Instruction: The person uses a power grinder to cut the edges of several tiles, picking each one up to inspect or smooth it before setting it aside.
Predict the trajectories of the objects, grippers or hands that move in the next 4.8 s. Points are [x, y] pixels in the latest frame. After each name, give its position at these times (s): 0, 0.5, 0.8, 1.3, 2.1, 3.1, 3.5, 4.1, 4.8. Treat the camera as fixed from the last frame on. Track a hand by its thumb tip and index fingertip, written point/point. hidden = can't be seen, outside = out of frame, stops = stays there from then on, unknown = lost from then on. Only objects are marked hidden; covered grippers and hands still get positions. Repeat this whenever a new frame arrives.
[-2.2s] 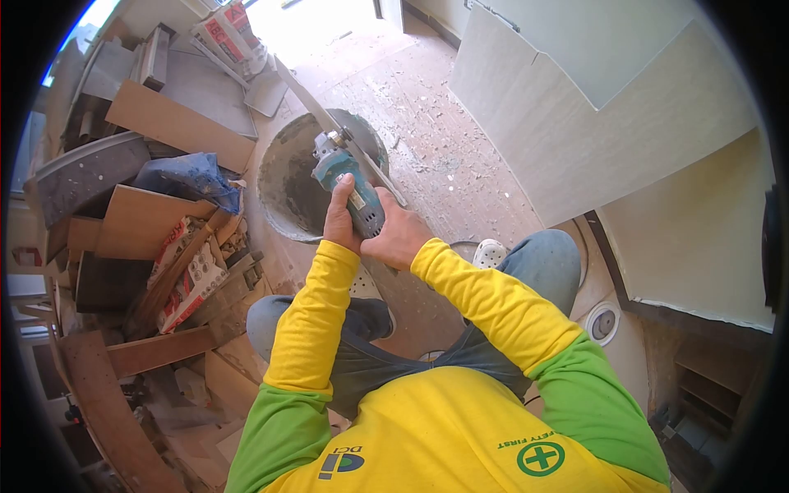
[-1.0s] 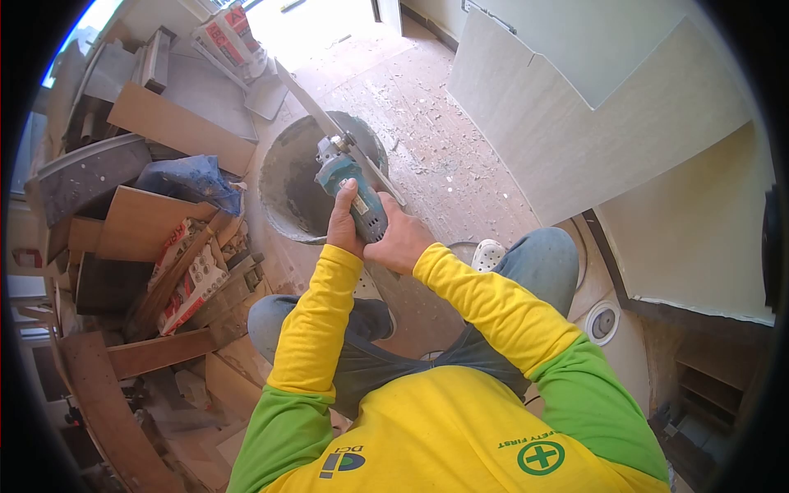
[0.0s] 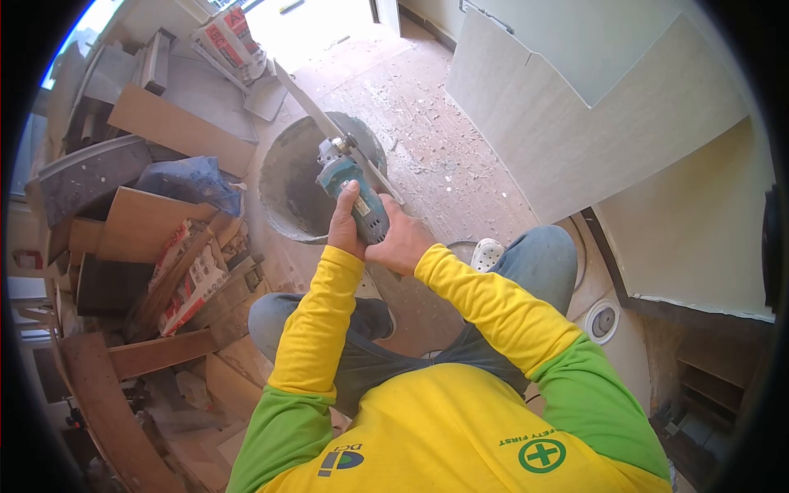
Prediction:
teal angle grinder: [353, 189] [354, 188] [355, 190] [355, 190] [335, 171] [344, 177] [345, 179] [351, 185] [353, 188]
left hand: [350, 179]/[369, 181] [354, 179]/[368, 182] [352, 179]/[371, 181] [353, 181]/[374, 182] [326, 168]/[349, 167] [344, 169]/[358, 170] [345, 169]/[359, 172] [351, 177]/[367, 179] [352, 180]/[371, 182]
right hand: [372, 244]/[386, 191] [372, 246]/[386, 192] [373, 246]/[387, 192] [372, 247]/[387, 194] [365, 234]/[375, 176] [360, 231]/[376, 183] [362, 232]/[379, 183] [368, 240]/[383, 190] [370, 244]/[386, 193]

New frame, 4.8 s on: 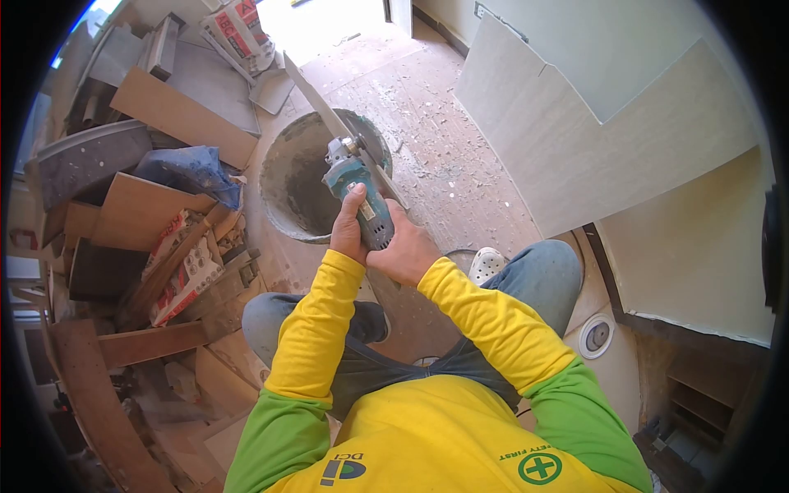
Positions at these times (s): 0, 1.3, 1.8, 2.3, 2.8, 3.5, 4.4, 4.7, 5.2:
teal angle grinder: [357, 190] [360, 195] [361, 197] [362, 199] [364, 200] [367, 204] [369, 209] stops
left hand: [357, 182]/[376, 185] [357, 185]/[378, 188] [340, 182]/[373, 186] [336, 182]/[374, 185] [337, 182]/[373, 183] [334, 185]/[372, 182] [325, 196]/[379, 188] stops
right hand: [372, 249]/[391, 197] [378, 255]/[394, 202] [380, 258]/[397, 203] [382, 260]/[397, 206] [385, 262]/[399, 209] [388, 265]/[403, 210] [390, 270]/[407, 214] stops

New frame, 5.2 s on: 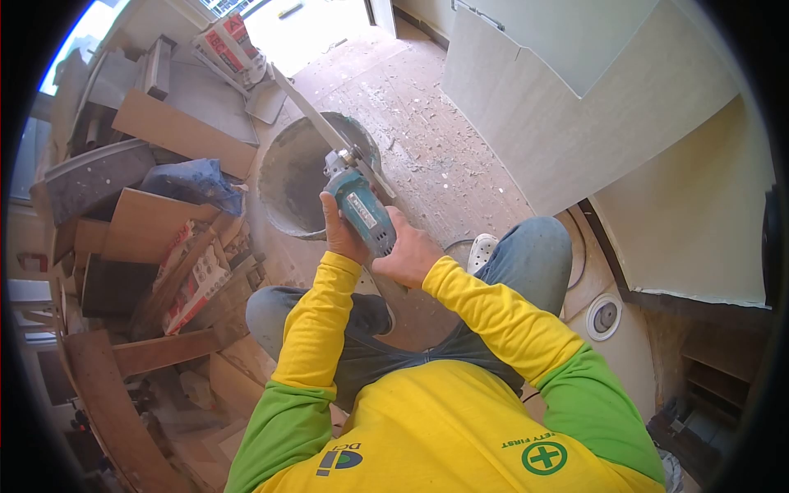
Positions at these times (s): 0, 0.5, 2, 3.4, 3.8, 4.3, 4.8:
teal angle grinder: [357, 201] [359, 203] [361, 205] [331, 207] [345, 178] [343, 181] [343, 185]
left hand: [313, 193]/[364, 180] [315, 192]/[365, 180] [308, 193]/[361, 177] [326, 200]/[344, 191] [328, 162]/[359, 168] [327, 165]/[356, 169] [330, 170]/[360, 174]
right hand: [381, 257]/[393, 204] [383, 257]/[394, 205] [386, 263]/[400, 208] [371, 270]/[370, 207] [365, 239]/[381, 183] unknown

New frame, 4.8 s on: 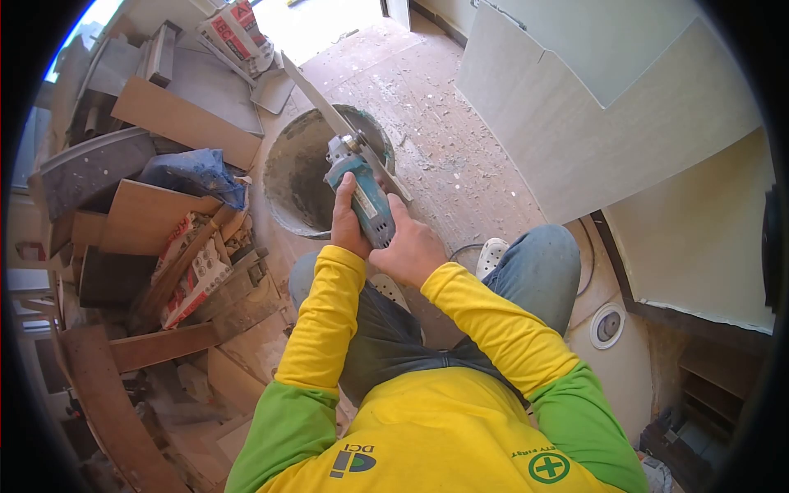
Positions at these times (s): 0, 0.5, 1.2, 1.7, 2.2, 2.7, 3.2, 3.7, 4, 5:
teal angle grinder: [359, 187] [364, 193] [358, 185] [369, 200] [369, 201] [373, 201] [376, 206] [378, 209] stops
left hand: [344, 171]/[376, 175] [349, 175]/[380, 179] [342, 169]/[375, 172] [354, 184]/[385, 186] [355, 186]/[385, 186] [357, 188]/[388, 188] [350, 190]/[384, 188] [345, 190]/[382, 186] [343, 192]/[381, 186] [338, 195]/[381, 188]
right hand: [381, 249]/[397, 192] [384, 254]/[402, 197] [377, 245]/[395, 188] [390, 259]/[408, 202] [389, 260]/[407, 205] [391, 261]/[410, 205] [399, 266]/[413, 209] [402, 269]/[415, 210] [403, 273]/[416, 214] [406, 277]/[420, 217]

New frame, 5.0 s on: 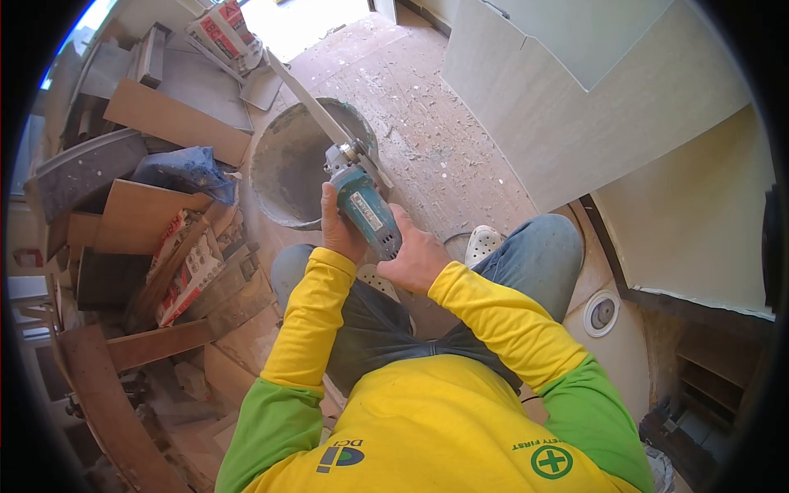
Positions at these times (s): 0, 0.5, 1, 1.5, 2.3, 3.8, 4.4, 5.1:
right hand: [386, 261]/[399, 201] [387, 262]/[400, 203] [388, 263]/[400, 202] [390, 264]/[401, 202] [390, 268]/[404, 208] [396, 273]/[407, 209] stops

